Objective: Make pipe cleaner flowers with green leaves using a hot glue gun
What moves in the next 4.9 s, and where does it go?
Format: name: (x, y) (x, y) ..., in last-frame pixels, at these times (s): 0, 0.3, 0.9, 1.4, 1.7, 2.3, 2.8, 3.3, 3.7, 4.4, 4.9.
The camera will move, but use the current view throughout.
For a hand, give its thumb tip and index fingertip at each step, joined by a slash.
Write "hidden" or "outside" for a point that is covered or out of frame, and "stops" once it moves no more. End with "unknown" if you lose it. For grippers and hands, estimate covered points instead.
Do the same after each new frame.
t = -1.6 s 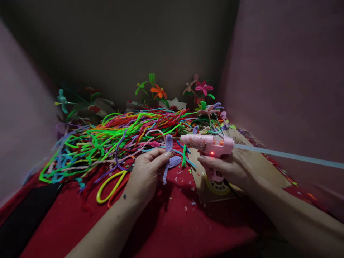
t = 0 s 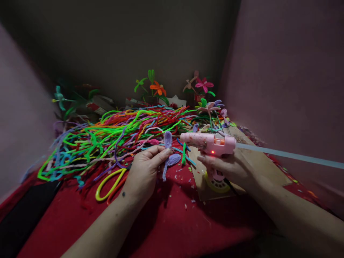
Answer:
pink hot glue gun: hidden hidden (211, 152) (212, 151) (211, 152) (210, 153) (211, 153) (210, 154) (212, 152) (254, 142) (250, 151)
right hand: (197, 157)/(184, 137) (197, 160)/(182, 140) (196, 165)/(182, 141) (197, 162)/(184, 140) (197, 164)/(183, 144) (196, 164)/(183, 144) (196, 165)/(181, 143) (197, 167)/(180, 147) (198, 162)/(184, 140) (236, 148)/(232, 134) (246, 155)/(247, 151)

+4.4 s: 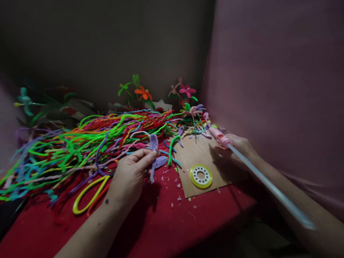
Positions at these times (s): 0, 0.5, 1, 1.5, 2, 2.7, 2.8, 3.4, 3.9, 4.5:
pink hot glue gun: (221, 140) (223, 148) stops
lavender pipe cleaner petal: (154, 144) (152, 144) (153, 144) (153, 143) (162, 148) (163, 148) (159, 146) (164, 150) stops
lavender pipe cleaner petal: (180, 132) (180, 132) (180, 132) (182, 115) (175, 143) (178, 140) (176, 141) (173, 146) stops
left hand: (160, 152)/(159, 157) (159, 152)/(158, 155) (159, 152)/(156, 160) (158, 151)/(158, 159) (168, 157)/(168, 161) (169, 156)/(171, 154) (166, 156)/(168, 157) (166, 159)/(165, 167) (166, 159)/(164, 168) (168, 160)/(165, 170)
right hand: (215, 147)/(212, 135) (225, 153)/(226, 149) (181, 131)/(181, 129) (188, 111)/(185, 110) (172, 145)/(173, 142) (173, 144)/(174, 147) (173, 144)/(173, 150) (171, 149)/(173, 148) (171, 150)/(173, 149) (172, 149)/(171, 149)

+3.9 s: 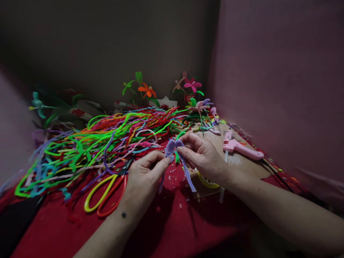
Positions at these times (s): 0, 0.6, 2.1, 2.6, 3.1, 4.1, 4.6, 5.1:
lavender pipe cleaner petal: (170, 149) (170, 149) (166, 147) (167, 148) (165, 151) (169, 157) (169, 159) (171, 155)
lavender pipe cleaner petal: (179, 145) (177, 145) (172, 146) (171, 147) (169, 148) (171, 156) (172, 158) (176, 152)
left hand: (171, 158)/(170, 168) (174, 159)/(171, 170) (173, 157)/(174, 164) (171, 158)/(173, 162) (167, 150)/(160, 147) (164, 160)/(167, 158) stops
right hand: (177, 148)/(179, 147) (177, 147)/(176, 147) (171, 154)/(173, 155) (169, 156)/(166, 156) (172, 158)/(168, 160) (172, 162)/(168, 164) (172, 166)/(170, 168) (179, 155)/(172, 157)

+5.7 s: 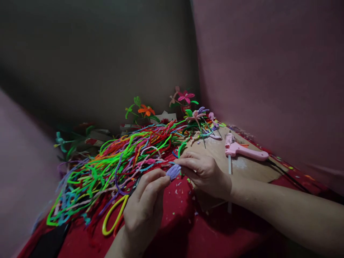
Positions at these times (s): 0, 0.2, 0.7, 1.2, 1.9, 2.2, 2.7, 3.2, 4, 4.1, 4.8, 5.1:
lavender pipe cleaner petal: (173, 172) (172, 171) (171, 170) (176, 154) (176, 169) (175, 172) (174, 160) (170, 168) (172, 173) stops
lavender pipe cleaner petal: (175, 171) (173, 170) (173, 169) (178, 152) (177, 167) (177, 170) (176, 157) (171, 166) (173, 170) stops
left hand: (163, 183)/(171, 181) (162, 180)/(169, 178) (165, 176)/(167, 174) (159, 170)/(157, 174) (161, 168)/(159, 162) (161, 167)/(161, 168) (167, 172)/(163, 168) (165, 173)/(162, 168) (163, 179)/(166, 175) (163, 179)/(166, 176) (165, 178)/(167, 178) (166, 180)/(168, 179)
right hand: (181, 168)/(171, 166) (181, 168)/(171, 165) (179, 171)/(177, 176) (179, 162)/(184, 168) (185, 165)/(173, 162) (186, 166)/(174, 161) (177, 167)/(178, 174) (179, 172)/(174, 177) (181, 173)/(173, 176) (180, 174)/(173, 177) (180, 176)/(178, 179) (182, 179)/(177, 184)

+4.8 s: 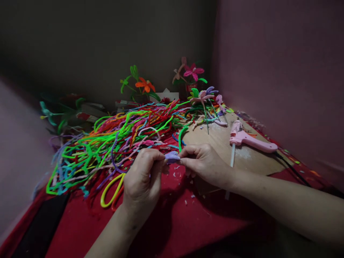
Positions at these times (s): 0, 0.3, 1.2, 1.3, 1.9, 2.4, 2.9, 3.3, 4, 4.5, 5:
lavender pipe cleaner petal: (171, 157) (172, 157) (180, 136) (180, 136) (179, 135) (178, 138) (181, 134) (180, 136) (177, 142) (174, 147) (172, 151)
lavender pipe cleaner petal: (173, 155) (174, 154) (182, 134) (182, 134) (182, 134) (181, 137) (183, 132) (182, 135) (180, 141) (176, 147) (175, 151)
lavender pipe cleaner petal: hidden hidden (170, 157) (170, 156) (164, 141) (166, 140) (166, 142) (165, 142) (172, 145) (170, 149) (169, 152)
left hand: (163, 163)/(167, 163) (164, 164)/(167, 164) (164, 163)/(161, 167) (163, 163)/(160, 167) (164, 153)/(161, 159) (170, 155)/(164, 152) (168, 153)/(163, 152) (173, 158)/(171, 153) (182, 160)/(180, 156) (181, 160)/(177, 159) (173, 164)/(177, 160)
right hand: (180, 161)/(177, 164) (181, 163)/(176, 168) (183, 143)/(185, 145) (183, 144)/(185, 144) (181, 146)/(184, 148) (180, 148)/(181, 147) (181, 145)/(182, 146) (180, 147)/(181, 147) (176, 150)/(173, 150) (178, 156)/(169, 156) (181, 161)/(167, 163)

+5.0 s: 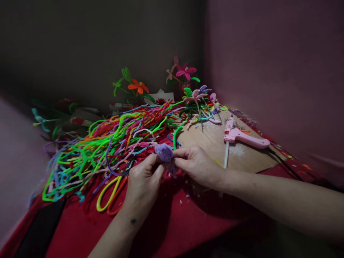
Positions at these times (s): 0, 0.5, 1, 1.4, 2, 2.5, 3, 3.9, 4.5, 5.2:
lavender pipe cleaner petal: (165, 152) (166, 149) (167, 150) (166, 148) (167, 147) (167, 145) (165, 148) (165, 158) (162, 153) (169, 136)
lavender pipe cleaner petal: (168, 152) (169, 149) (170, 151) (169, 150) (170, 149) (171, 147) (168, 149) (168, 160) (166, 153) (173, 136)
lavender pipe cleaner petal: (162, 153) (163, 151) (164, 153) (163, 151) (164, 151) (165, 149) (162, 150) (162, 162) (160, 156) (167, 138)
left hand: (167, 165)/(171, 161) (168, 164)/(170, 157) (167, 163)/(172, 164) (167, 161)/(170, 165) (167, 162)/(170, 168) (166, 164)/(171, 167) (165, 162)/(169, 170) (164, 170)/(166, 170) (161, 168)/(164, 173) (134, 165)/(134, 166)
right hand: (174, 162)/(160, 164) (174, 160)/(160, 162) (175, 158)/(159, 157) (174, 157)/(160, 155) (174, 157)/(166, 165) (174, 154)/(162, 155) (174, 158)/(160, 158) (167, 171)/(163, 171) (163, 168)/(160, 168) (171, 153)/(171, 154)

